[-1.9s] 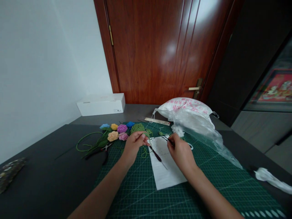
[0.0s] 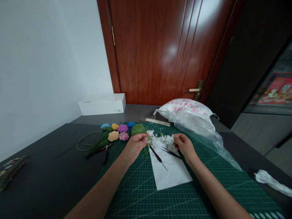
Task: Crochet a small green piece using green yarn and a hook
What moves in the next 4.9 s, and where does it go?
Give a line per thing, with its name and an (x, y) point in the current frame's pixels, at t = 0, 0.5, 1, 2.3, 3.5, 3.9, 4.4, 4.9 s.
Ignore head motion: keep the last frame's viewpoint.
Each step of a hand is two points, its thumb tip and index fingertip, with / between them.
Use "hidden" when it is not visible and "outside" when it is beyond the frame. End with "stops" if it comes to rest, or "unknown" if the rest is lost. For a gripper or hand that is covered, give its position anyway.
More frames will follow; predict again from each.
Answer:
small green crocheted piece: (149, 141) (142, 133) (148, 137) (147, 138) (154, 143) (155, 145) (157, 146) (157, 148)
black tweezers: (172, 153) (168, 150) (170, 138) (168, 133) (179, 138) (174, 140) (170, 144) (167, 146)
clump of white fiber stuffing: (162, 139) (151, 136) (154, 137) (152, 135) (160, 142) (162, 144) (160, 150) (160, 153)
left hand: (150, 139)/(150, 137) (143, 132)/(144, 130) (148, 136)/(150, 135) (148, 136)/(150, 135) (155, 141)/(157, 141) (156, 141)/(158, 142) (159, 143)/(161, 143) (161, 149)/(162, 146)
right hand: (172, 136)/(172, 138) (168, 151)/(166, 149) (162, 142)/(162, 138) (168, 137)/(164, 130) (173, 136)/(174, 143) (169, 138)/(169, 145) (163, 143)/(163, 150) (161, 145)/(160, 149)

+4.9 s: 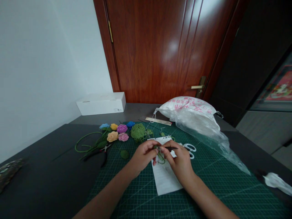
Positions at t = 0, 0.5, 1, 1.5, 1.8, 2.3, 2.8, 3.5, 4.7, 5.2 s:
small green crocheted piece: (158, 150) (155, 149) (157, 149) (156, 147) (157, 147) (158, 150) (159, 152) (158, 153) (158, 152) (157, 156)
black tweezers: (168, 148) (173, 144) (169, 147) (175, 141) (174, 142) (172, 144) (169, 147) (172, 144) (168, 148) (171, 143)
left hand: (162, 151)/(162, 148) (159, 150)/(161, 147) (162, 149)/(163, 147) (158, 144)/(158, 145) (158, 145)/(159, 145) (160, 147)/(162, 148) (162, 149)/(162, 150) (160, 147)/(159, 149) (162, 152)/(160, 154) (161, 151)/(162, 153)
right hand: (161, 148)/(161, 152) (167, 142)/(167, 150) (163, 145)/(162, 151) (171, 139)/(171, 144) (169, 140)/(169, 148) (166, 143)/(166, 150) (162, 147)/(161, 151) (167, 142)/(167, 151) (162, 148)/(161, 152) (167, 142)/(166, 147)

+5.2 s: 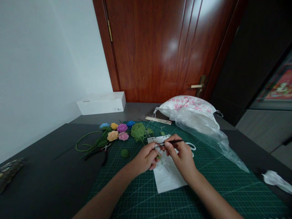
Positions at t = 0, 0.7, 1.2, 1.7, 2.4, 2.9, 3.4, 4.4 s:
small green crocheted piece: (157, 155) (158, 153) (156, 153) (156, 153) (158, 151) (157, 152) (158, 150) (154, 148)
black tweezers: (171, 142) (167, 149) (173, 142) (173, 144) (168, 147) (171, 144) (168, 147) (176, 142)
left hand: (161, 150)/(162, 152) (160, 150)/(162, 152) (157, 146)/(160, 148) (159, 147)/(161, 148) (159, 149)/(162, 150) (159, 148)/(161, 149) (159, 147)/(161, 149) (157, 141)/(158, 146)
right hand: (167, 141)/(166, 146) (160, 149)/(159, 152) (167, 143)/(167, 146) (166, 143)/(166, 151) (161, 146)/(161, 151) (165, 143)/(165, 151) (162, 146)/(161, 151) (169, 141)/(168, 148)

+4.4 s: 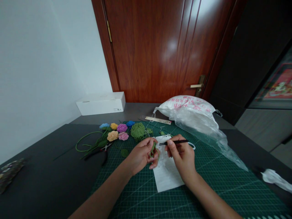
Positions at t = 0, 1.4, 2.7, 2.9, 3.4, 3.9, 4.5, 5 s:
black tweezers: (175, 142) (171, 143) (168, 152) (167, 151) (168, 147) stops
clump of white fiber stuffing: (161, 155) (159, 159) (157, 158) (157, 160) (156, 160) stops
left hand: (156, 141)/(157, 145) (159, 144)/(158, 146) (158, 144)/(155, 143) (159, 145)/(156, 144) (156, 151)/(158, 143) (158, 149)/(157, 150) (157, 150)/(158, 154) (157, 151)/(161, 148)
right hand: (168, 140)/(167, 147) (164, 142)/(164, 149) (156, 149)/(154, 142) (157, 149)/(154, 144) (158, 146)/(157, 145) (159, 144)/(160, 145) (159, 143)/(161, 150) (159, 145)/(159, 148)

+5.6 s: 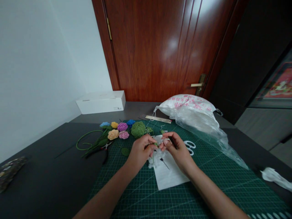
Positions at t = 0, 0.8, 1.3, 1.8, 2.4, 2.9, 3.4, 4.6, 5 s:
clump of white fiber stuffing: (156, 155) (157, 157) (157, 158) (159, 158) (159, 160) stops
left hand: (154, 147)/(155, 145) (163, 151)/(162, 146) (160, 150)/(158, 148) (159, 145)/(154, 144) (161, 146)/(156, 144) (157, 144)/(154, 142) (157, 145)/(153, 144) (159, 147)/(155, 146) (159, 148)/(156, 146)
right hand: (163, 140)/(164, 138) (161, 142)/(162, 143) (166, 137)/(161, 137) (168, 136)/(169, 141) (161, 145)/(165, 149) (169, 139)/(171, 144) (169, 138)/(169, 144) (170, 136)/(171, 144) (170, 135)/(171, 143)

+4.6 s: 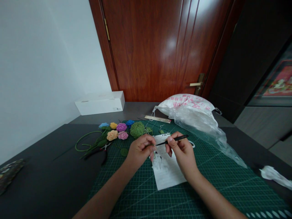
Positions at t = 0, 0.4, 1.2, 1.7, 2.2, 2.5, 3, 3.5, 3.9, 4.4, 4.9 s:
right hand: (168, 136)/(170, 144) (168, 135)/(169, 143) (167, 139)/(167, 150) (169, 136)/(169, 144) (163, 144)/(165, 154) (168, 142)/(168, 149) (170, 134)/(170, 141) (165, 141)/(166, 148) (168, 140)/(168, 148) (167, 137)/(169, 144) (164, 142)/(164, 150)

